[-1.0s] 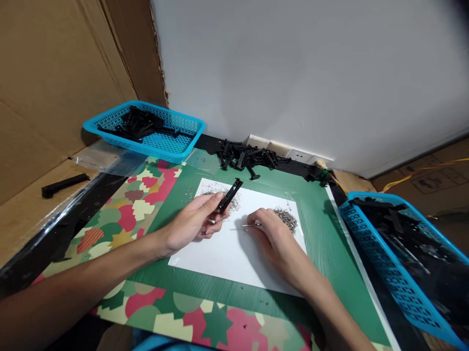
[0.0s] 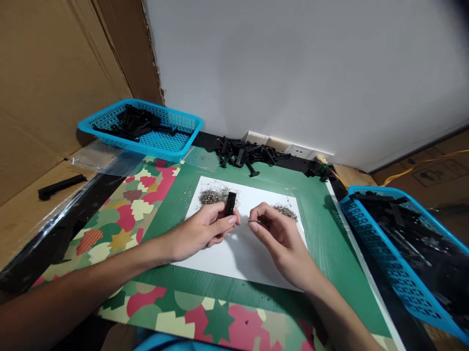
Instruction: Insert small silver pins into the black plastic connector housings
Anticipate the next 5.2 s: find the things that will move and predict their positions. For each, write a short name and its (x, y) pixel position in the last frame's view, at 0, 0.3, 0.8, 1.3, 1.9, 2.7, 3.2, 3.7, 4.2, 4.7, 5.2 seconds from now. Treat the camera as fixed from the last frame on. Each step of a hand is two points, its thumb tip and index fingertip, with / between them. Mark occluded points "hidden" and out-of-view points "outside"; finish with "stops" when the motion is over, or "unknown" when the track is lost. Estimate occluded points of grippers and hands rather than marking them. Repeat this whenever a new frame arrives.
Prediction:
black plastic connector housing: (230, 205) (231, 210) (230, 209) (229, 208) (226, 209) (232, 210) (236, 228) (236, 234) (246, 237) (244, 230) (255, 225)
thin metal rod tool: (254, 222) (246, 225) (252, 249) (263, 242) (263, 244) (280, 258) (279, 278) (276, 270) (269, 260) (279, 256) (272, 249)
left hand: (240, 216)/(238, 223) (242, 223)/(232, 231) (241, 219)/(233, 230) (241, 217)/(237, 228) (242, 220)/(238, 226) (239, 227)/(246, 214) (238, 248)/(252, 234) (241, 252)/(243, 254) (239, 257)/(236, 267) (246, 248)/(225, 265) (242, 238)/(244, 222)
right hand: (253, 221)/(253, 229) (244, 224)/(243, 230) (254, 230)/(239, 223) (252, 225)/(245, 226) (251, 227)/(244, 226) (255, 230)/(250, 232) (250, 244)/(246, 250) (250, 246)/(245, 251) (247, 252)/(248, 262) (250, 248)/(253, 236) (272, 228)/(251, 224)

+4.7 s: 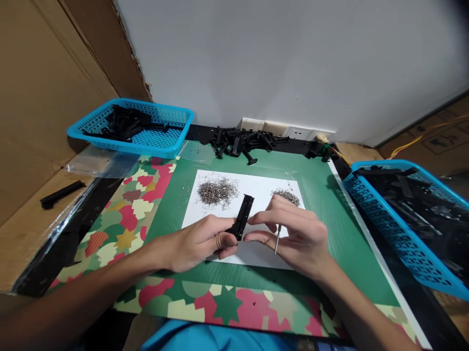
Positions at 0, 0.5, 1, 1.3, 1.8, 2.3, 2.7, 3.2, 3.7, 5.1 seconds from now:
black plastic connector housing: (242, 217) (253, 212) (243, 212) (245, 215) (244, 217) (243, 217) (243, 217) (243, 216) (248, 216) (242, 219)
thin metal rod tool: (278, 239) (272, 233) (255, 222) (259, 211) (251, 214) hidden hidden hidden (257, 204) hidden
left hand: (243, 235)/(226, 253) (241, 225)/(243, 210) (231, 218)/(238, 209) (231, 217)/(236, 212) (232, 219)/(238, 214) (232, 219)/(237, 214) (232, 219)/(238, 214) (233, 218)/(238, 214) (232, 220)/(236, 215) (233, 224)/(233, 225)
right hand: (248, 234)/(250, 222) (270, 213)/(248, 211) (253, 216)/(245, 207) (260, 211)/(251, 206) (254, 211)/(248, 215) (252, 211)/(248, 216) (252, 212)/(247, 217) (259, 214)/(248, 215) (265, 207)/(260, 209) (245, 209)/(249, 215)

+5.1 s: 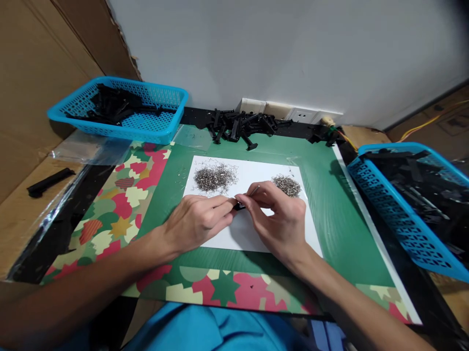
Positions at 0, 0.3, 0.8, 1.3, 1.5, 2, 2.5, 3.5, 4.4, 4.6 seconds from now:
black plastic connector housing: (240, 206) (250, 197) (368, 148) hidden hidden hidden hidden hidden hidden hidden
black plastic connector housing: hidden hidden hidden hidden hidden (308, 134) (223, 192) (206, 163) (222, 174) (217, 170)
left hand: (231, 211)/(231, 212) (230, 204)/(236, 195) (235, 207)/(243, 189) (235, 221)/(253, 226) (233, 220)/(251, 224) (232, 220)/(250, 226) (239, 201)/(237, 176) (216, 174)/(223, 176) (230, 186)/(229, 194) (227, 185)/(229, 188)
right hand: (242, 196)/(247, 201) (278, 184)/(266, 183) (361, 154)/(363, 153) (403, 137)/(405, 138) (330, 131)/(339, 130) (303, 138)/(312, 131) (242, 207)/(232, 205) (238, 189)/(237, 193) (240, 191)/(232, 188) (236, 194)/(230, 184)

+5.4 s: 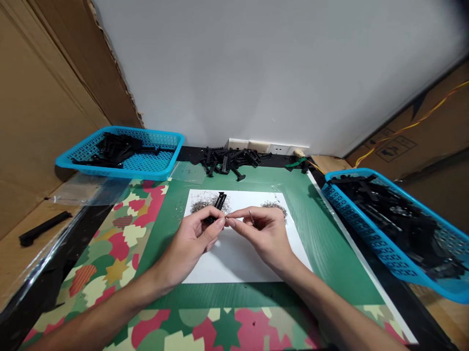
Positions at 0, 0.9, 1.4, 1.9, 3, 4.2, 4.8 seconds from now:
black plastic connector housing: (217, 207) (219, 209) (220, 206) (224, 214) (232, 220) (233, 227) (232, 227)
thin metal rod tool: (251, 217) (250, 219) (250, 220) (250, 244) (245, 241) (235, 237) hidden
left hand: (225, 217)/(225, 225) (225, 223)/(222, 234) (219, 220)/(226, 230) (224, 232)/(214, 224) (227, 237)/(218, 232) (226, 237)/(228, 235) (223, 237)/(225, 238)
right hand: (230, 221)/(228, 222) (231, 226)/(227, 222) (233, 225)/(234, 227) (238, 232)/(229, 234) (239, 233)/(232, 236) (243, 237)/(227, 237) (233, 239)/(234, 243)

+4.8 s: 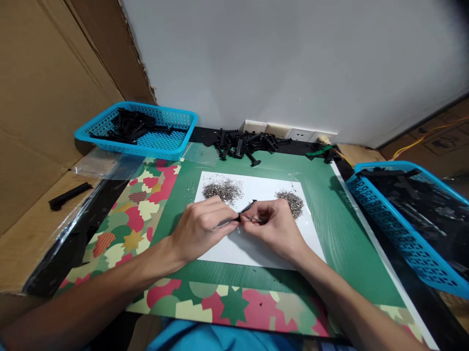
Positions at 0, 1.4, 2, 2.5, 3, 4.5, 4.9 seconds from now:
thin metal rod tool: hidden (264, 200) (253, 199) (251, 202) (294, 180) hidden hidden
left hand: (235, 220)/(237, 221) (239, 221)/(237, 220) (237, 221)/(235, 223) (236, 221)/(234, 225) (240, 219)/(243, 212) (248, 244)/(243, 260) (246, 245)/(239, 263)
right hand: (245, 224)/(246, 227) (260, 199)/(256, 203) (241, 207)/(245, 215) (243, 207)/(244, 218) (281, 186)/(275, 186) unknown

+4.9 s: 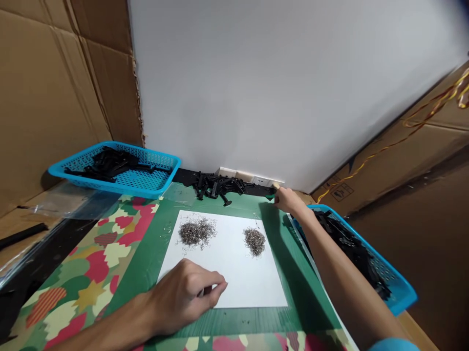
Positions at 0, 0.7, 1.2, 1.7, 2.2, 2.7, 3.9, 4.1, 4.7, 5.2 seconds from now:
black plastic connector housing: hidden (270, 204) (226, 244) (197, 219) (202, 221) (203, 227) (208, 232) (208, 232) (213, 230) (216, 231)
thin metal rod tool: hidden hidden (231, 254) (218, 243) (217, 245) hidden (230, 266) (231, 266) (230, 265) (234, 270)
left hand: (218, 281)/(212, 302) (218, 277)/(213, 296) (211, 232)/(223, 239) (203, 223)/(206, 221) (208, 227)/(214, 223) (214, 235)/(209, 237) (216, 237)/(207, 247) (215, 237)/(211, 245) (216, 238)/(222, 239) (218, 247)/(223, 235)

